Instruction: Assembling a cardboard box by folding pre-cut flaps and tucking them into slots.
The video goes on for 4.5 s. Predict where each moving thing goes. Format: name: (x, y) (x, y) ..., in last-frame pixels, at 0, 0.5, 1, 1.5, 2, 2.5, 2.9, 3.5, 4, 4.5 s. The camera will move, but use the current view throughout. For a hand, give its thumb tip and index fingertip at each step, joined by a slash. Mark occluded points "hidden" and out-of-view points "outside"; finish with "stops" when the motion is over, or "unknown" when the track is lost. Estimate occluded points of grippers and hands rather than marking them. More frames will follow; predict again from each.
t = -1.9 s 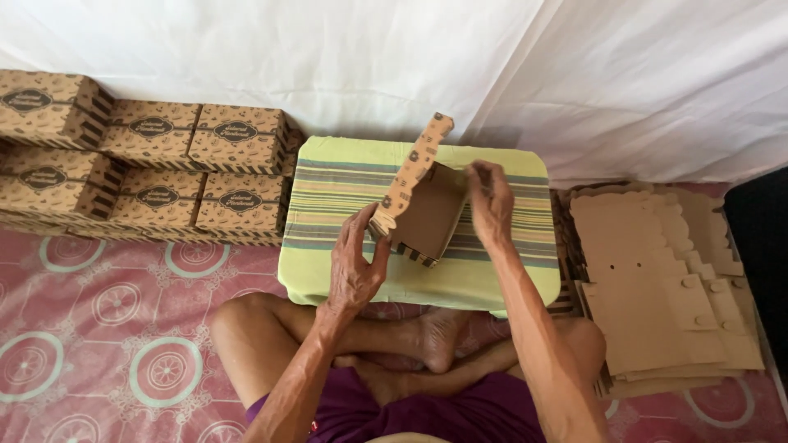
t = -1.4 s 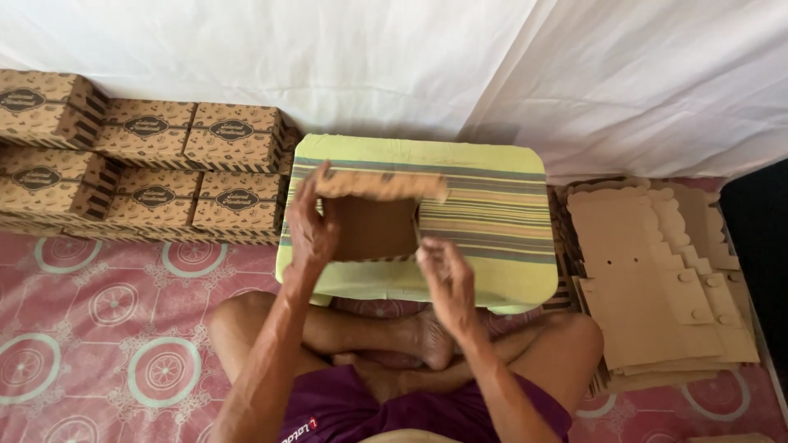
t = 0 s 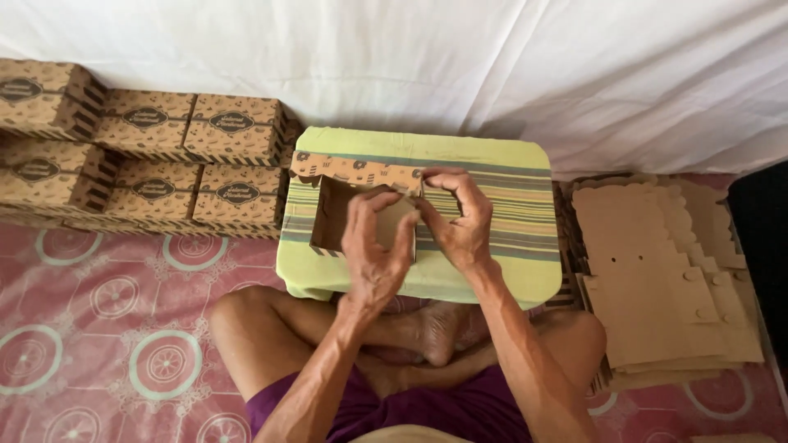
left hand: (414, 212)/(399, 190) (411, 203)/(402, 203) (399, 200)/(397, 206) (396, 202)/(396, 211) (396, 207)/(392, 216) (396, 208)/(392, 217) (396, 211)/(388, 220) (397, 219)/(397, 220) (386, 219)/(390, 221) (398, 215)/(398, 213)
right hand: (411, 198)/(428, 184) (410, 201)/(422, 195) (424, 196)/(421, 197) (421, 201)/(420, 203) (416, 200)/(414, 200) (415, 200)/(413, 200) (415, 203)/(413, 203) (408, 207)/(409, 206) stops

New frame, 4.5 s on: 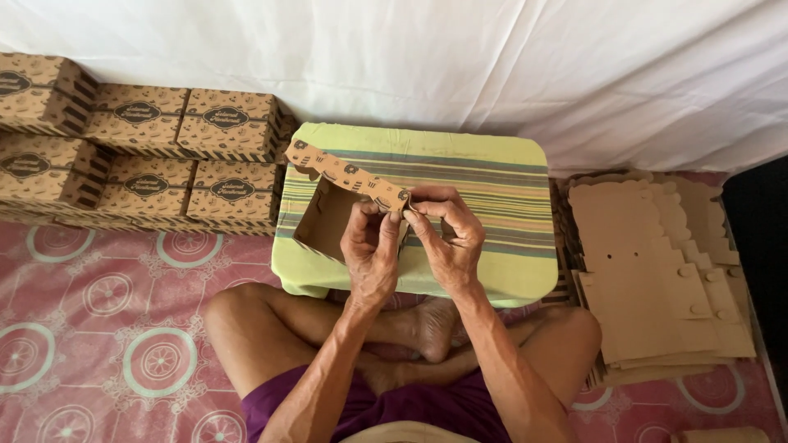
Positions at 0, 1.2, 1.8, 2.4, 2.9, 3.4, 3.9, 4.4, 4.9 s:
brown printed cardboard box: (347, 207) (350, 206) (348, 206) (350, 206) (350, 205) (349, 207) (350, 208) (357, 206) (396, 198)
left hand: (396, 214)/(396, 213) (405, 203)/(402, 200) (403, 200)/(398, 205) (407, 202)/(404, 201) (406, 197)/(402, 201) (401, 199)/(401, 203) (409, 195)/(399, 193) (410, 201)/(406, 204) (308, 179)/(295, 168)
right hand: (408, 212)/(410, 210) (419, 220)/(420, 200) (412, 227)/(415, 200) (422, 256)/(422, 197) (417, 248)/(421, 195) (406, 255)/(416, 197) (416, 221)/(421, 191) (422, 197)/(428, 176) (469, 152)/(462, 149)

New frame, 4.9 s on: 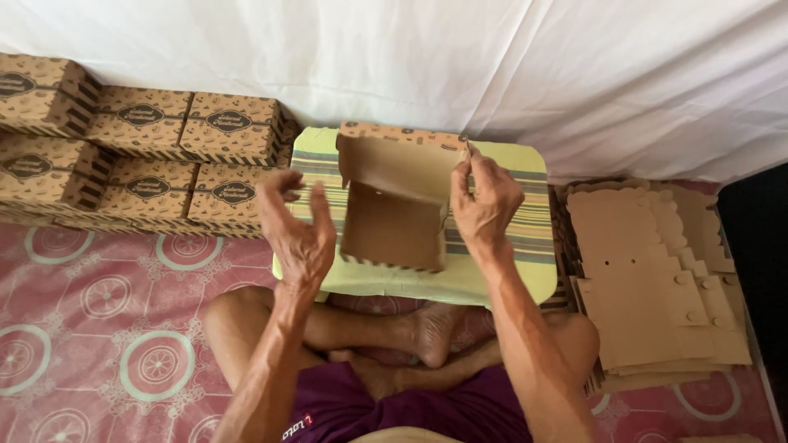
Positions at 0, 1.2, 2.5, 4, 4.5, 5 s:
brown printed cardboard box: (396, 199) (398, 212) (398, 217) (395, 215) (395, 225) (395, 226)
left hand: (310, 179)/(298, 168) (333, 177)/(333, 163) (336, 181)/(353, 127) (330, 172)/(357, 150) (335, 231)/(358, 207) (343, 261)/(356, 229)
right hand: (468, 155)/(461, 152) (463, 172)/(457, 166) (457, 179)/(451, 147) (459, 185)/(439, 145) (453, 241)/(435, 215) (452, 262)/(433, 231)

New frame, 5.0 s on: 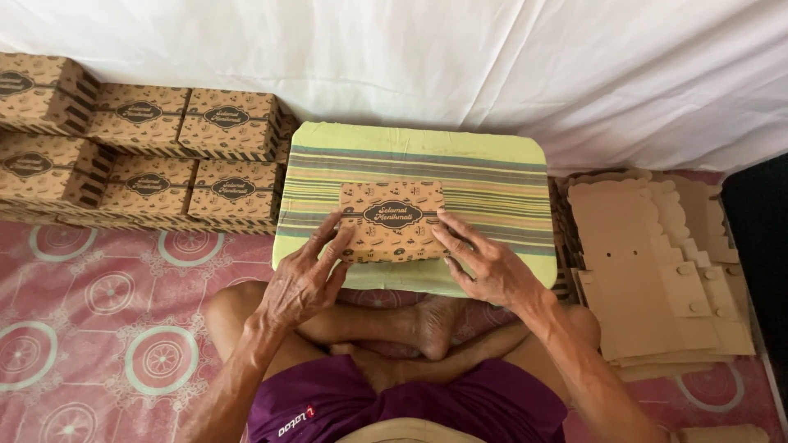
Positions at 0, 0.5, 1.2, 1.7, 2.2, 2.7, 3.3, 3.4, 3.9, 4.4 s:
left hand: (341, 258)/(352, 226) (338, 262)/(351, 231) (388, 255)/(399, 239) (347, 249)/(363, 236) (400, 255)/(412, 243) (342, 246)/(353, 233) (351, 194)/(340, 167) (342, 187)/(338, 165) (385, 172)/(386, 175) (360, 180)/(359, 186)
right hand: (451, 257)/(430, 226) (450, 259)/(432, 237) (414, 253)/(399, 244) (441, 249)/(434, 242) (413, 253)/(408, 248) (445, 241)/(438, 237) (423, 187)/(419, 161) (432, 184)/(422, 161) (399, 176)/(394, 175) (417, 179)/(413, 179)

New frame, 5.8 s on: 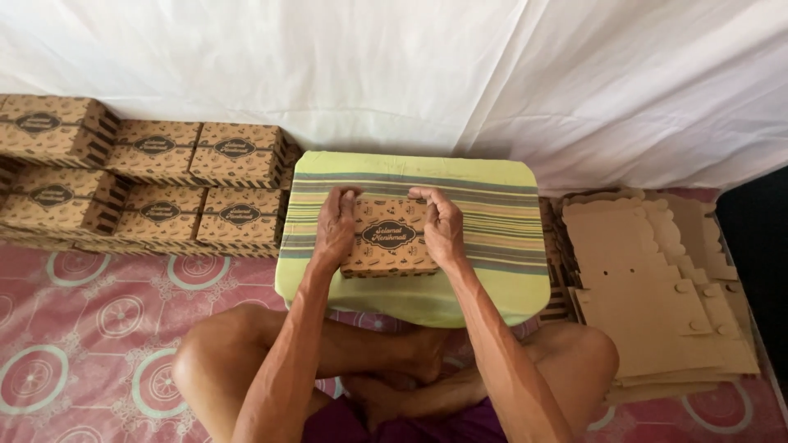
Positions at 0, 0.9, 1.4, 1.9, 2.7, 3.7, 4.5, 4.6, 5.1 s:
left hand: (349, 192)/(363, 193) (346, 200)/(349, 193) (336, 201)/(339, 192) (349, 199)/(349, 190) (336, 210)/(334, 200) (347, 274)/(366, 255) (341, 279)/(354, 268) (336, 280)/(351, 266) (350, 269)/(349, 242)
right hand: (432, 202)/(408, 193) (429, 194)/(417, 199) (425, 196)/(414, 201) (429, 195)/(416, 202) (430, 199)/(416, 201) (433, 276)/(416, 266) (437, 273)/(431, 272) (438, 272)/(432, 268) (421, 271)/(421, 240)

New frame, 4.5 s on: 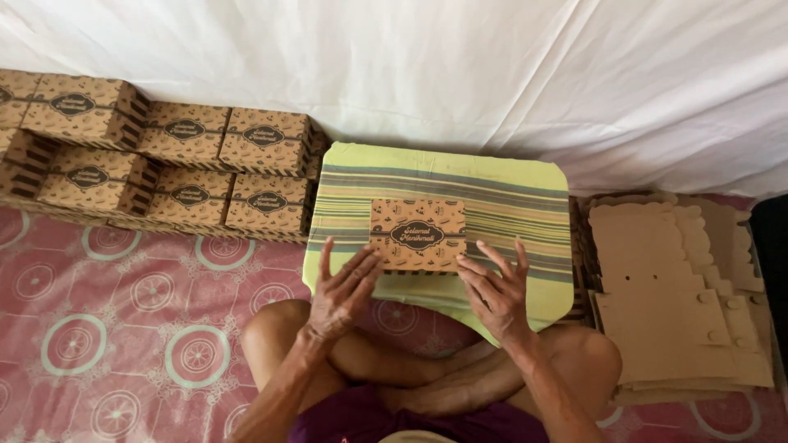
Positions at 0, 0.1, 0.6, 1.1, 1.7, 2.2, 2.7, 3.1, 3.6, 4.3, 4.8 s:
brown printed cardboard box: (417, 236) (417, 236) (417, 240) (418, 233) (420, 234) (416, 235) (392, 249) (355, 253) (307, 261) (162, 206) (170, 190)
left hand: (369, 274)/(382, 265) (364, 275)/(379, 263) (380, 267)/(379, 241) (378, 227)/(372, 212) (373, 205)/(374, 202) (356, 242)/(350, 222) (354, 305)/(348, 285) (362, 306)/(351, 295) (325, 301)/(312, 300) (185, 225)/(197, 232) (189, 211)/(190, 226)
right hand: (464, 273)/(458, 272) (464, 272)/(459, 269) (448, 271)/(450, 241) (454, 229)/(464, 204) (454, 211)/(465, 181) (431, 274)/(448, 197) (410, 293)/(428, 225) (368, 300)/(393, 236) (328, 310)/(342, 246) (344, 293)/(342, 255) (341, 293)/(339, 255)

